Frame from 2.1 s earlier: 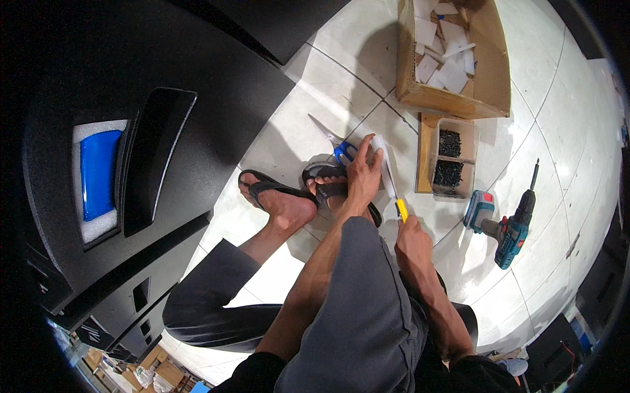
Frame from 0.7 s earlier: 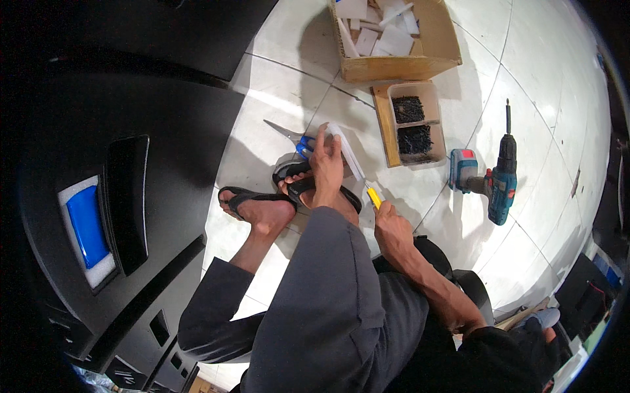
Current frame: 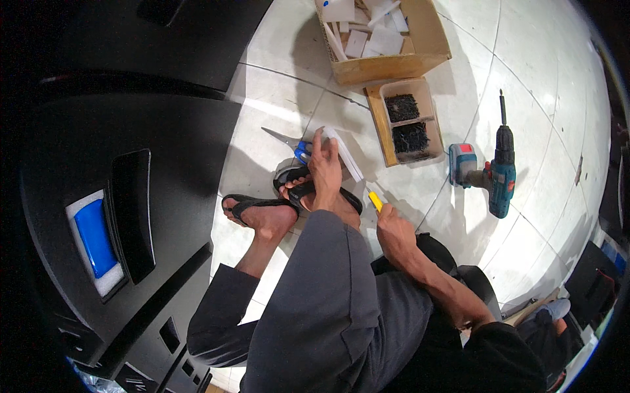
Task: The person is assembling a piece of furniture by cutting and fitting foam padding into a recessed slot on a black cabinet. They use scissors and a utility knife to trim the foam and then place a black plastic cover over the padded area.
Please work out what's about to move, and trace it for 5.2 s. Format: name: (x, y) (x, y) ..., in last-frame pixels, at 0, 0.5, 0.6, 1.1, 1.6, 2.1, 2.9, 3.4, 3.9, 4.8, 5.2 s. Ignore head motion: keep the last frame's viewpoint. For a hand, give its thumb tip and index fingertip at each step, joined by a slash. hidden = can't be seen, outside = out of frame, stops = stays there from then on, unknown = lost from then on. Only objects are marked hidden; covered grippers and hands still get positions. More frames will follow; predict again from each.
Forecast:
yellow utility knife: (374, 199) (379, 202) (378, 205) (392, 219) (384, 204) (388, 211) (385, 209) (390, 218) (383, 209) (379, 183) (363, 164)
white foam sheet: (344, 154) (345, 161) (345, 161) (339, 178) (341, 177) (340, 178) (342, 179) (340, 181) (340, 180) (339, 149) (328, 144)
left hand: (334, 141)/(321, 129) (340, 171)/(344, 137) (336, 169)/(352, 150) (334, 183)/(348, 169) (349, 184)/(357, 169) (345, 187)/(358, 175) (343, 188)/(358, 175) (340, 189)/(357, 175) (341, 190)/(356, 176) (348, 163)/(343, 136) (338, 158)/(337, 122)
right hand: (377, 216)/(387, 218) (385, 223)/(394, 220) (386, 227)/(395, 224) (399, 238)/(406, 226) (391, 222)/(399, 217) (393, 228)/(404, 226) (392, 229)/(403, 227) (395, 232)/(404, 232) (391, 225)/(400, 225) (384, 201)/(395, 202) (377, 186)/(379, 179)

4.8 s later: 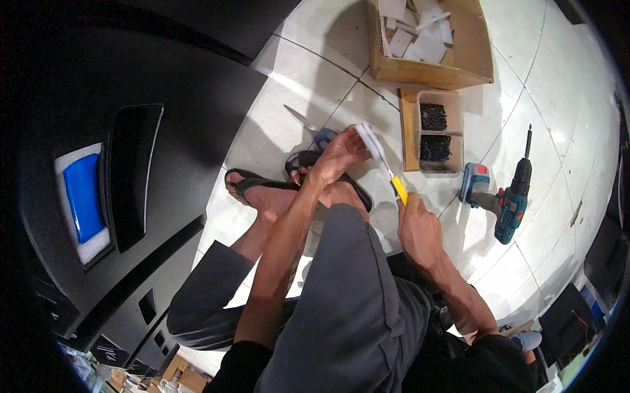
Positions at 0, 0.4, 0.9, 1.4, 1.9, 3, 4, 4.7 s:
yellow utility knife: (398, 186) (384, 164) (385, 164) (393, 178) (396, 186) (400, 194) (402, 201) (404, 203)
white foam sheet: (372, 145) (367, 137) (372, 148) (376, 153) (379, 158) (386, 177) stops
left hand: (368, 159)/(367, 131) (359, 152)/(367, 116) (364, 143)/(370, 144) (369, 141)/(372, 143) (372, 141)/(374, 143) (382, 162)/(381, 166) stops
right hand: (399, 205)/(409, 208) (394, 188)/(397, 182) (394, 187)/(398, 183) (400, 199)/(406, 196) (403, 205)/(408, 203) (402, 209)/(411, 212) (404, 215)/(412, 220) (404, 218)/(414, 222)

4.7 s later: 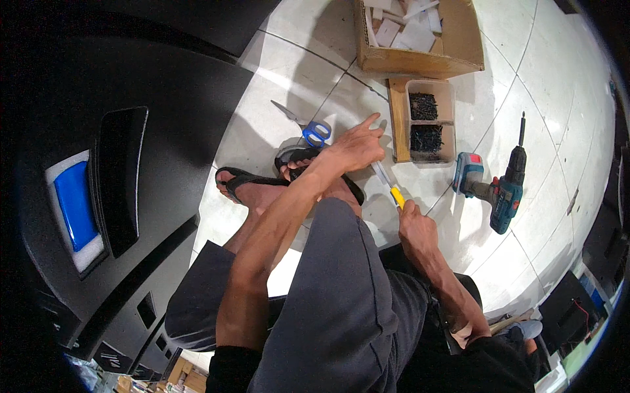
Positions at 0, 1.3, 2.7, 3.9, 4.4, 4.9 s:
yellow utility knife: (397, 196) (399, 198) (390, 196) (392, 194) (394, 196) (379, 185)
white foam sheet: (380, 171) (381, 172) (360, 160) (359, 157) (362, 159) (355, 154)
left hand: (372, 157)/(370, 160) (370, 161)/(374, 163) (344, 163)/(362, 153) (347, 165)/(361, 146) (350, 166)/(363, 147) (343, 159)/(355, 149)
right hand: (398, 211)/(408, 214) (402, 216)/(410, 217) (396, 214)/(406, 213) (395, 210)/(406, 211) (396, 210)/(407, 212) (383, 198)/(393, 201)

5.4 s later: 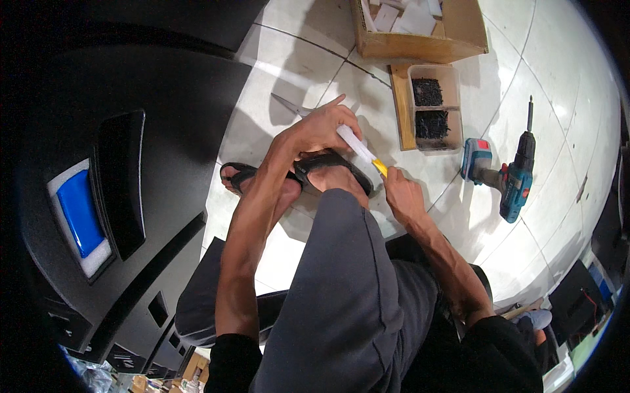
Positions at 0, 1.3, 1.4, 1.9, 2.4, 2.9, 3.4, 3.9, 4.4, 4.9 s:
yellow utility knife: (380, 167) hidden hidden (368, 148) stops
white foam sheet: (355, 143) (286, 150) (272, 139) (128, 187) (105, 200) (100, 183) (93, 200) (97, 226) (102, 198) (99, 176)
white foam sheet: hidden hidden hidden (320, 42) hidden hidden hidden (493, 42) (495, 72) outside
left hand: (347, 149)/(357, 137) (265, 126)/(246, 87) (247, 114)/(223, 81) (79, 201)/(173, 104) (129, 194)/(95, 186) (121, 169)/(88, 165) (122, 180)/(94, 180) (123, 207)/(92, 222) (138, 185)/(101, 193) (139, 169)/(97, 178)
right hand: (387, 179)/(393, 179) (322, 187)/(300, 142) (296, 190)/(281, 132) (359, 54)/(341, 47) (338, 41)/(348, 32) (123, 176)/(88, 140) (133, 202)/(93, 186) (495, 30)/(503, 25) (510, 75)/(512, 56) outside

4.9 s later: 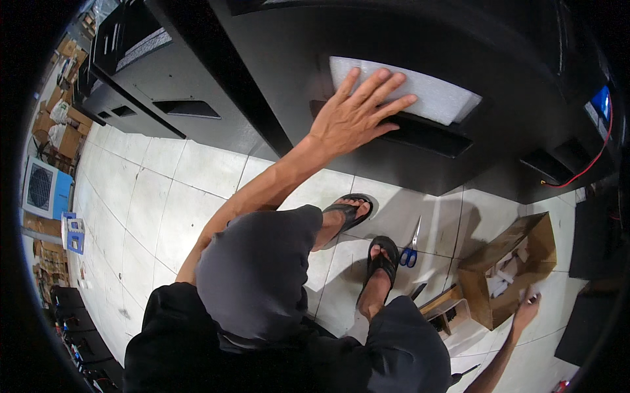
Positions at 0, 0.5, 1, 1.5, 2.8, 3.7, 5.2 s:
white foam sheet: (402, 90) (410, 91) (408, 93) (412, 92) (423, 102) (411, 97) (411, 97)
white foam sheet: (530, 295) (491, 276) hidden hidden hidden hidden hidden
left hand: (392, 131)/(415, 101) (384, 122)/(419, 105) (382, 110)/(400, 85) (387, 120)/(399, 87) (440, 90)/(448, 20) (419, 65)/(429, 11) (456, 20)/(424, 11)
right hand: (529, 289)/(536, 291) (509, 215)/(525, 202) (432, 125)/(443, 92) (428, 147)/(451, 105) (424, 145)/(441, 106) (451, 317)/(387, 306) (450, 294)/(405, 301)

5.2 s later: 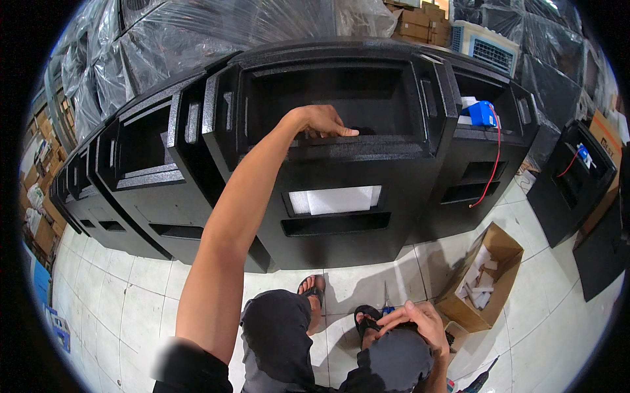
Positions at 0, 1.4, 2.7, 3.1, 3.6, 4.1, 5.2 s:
black plastic cover plate: hidden (364, 118) (358, 107) (384, 135) (396, 183) (398, 189) (292, 207)
left hand: (358, 137)/(339, 134) (347, 127)/(327, 128) (320, 86)/(312, 91) (309, 113)/(319, 125) (310, 145)/(328, 159) (314, 150)/(329, 164) (381, 188)/(369, 208)
right hand: (406, 301)/(382, 322) (381, 126)/(398, 130) (394, 87)/(394, 95) (469, 123)/(463, 138) (487, 189)/(474, 204) (489, 193)/(471, 206) (368, 309)/(359, 272)

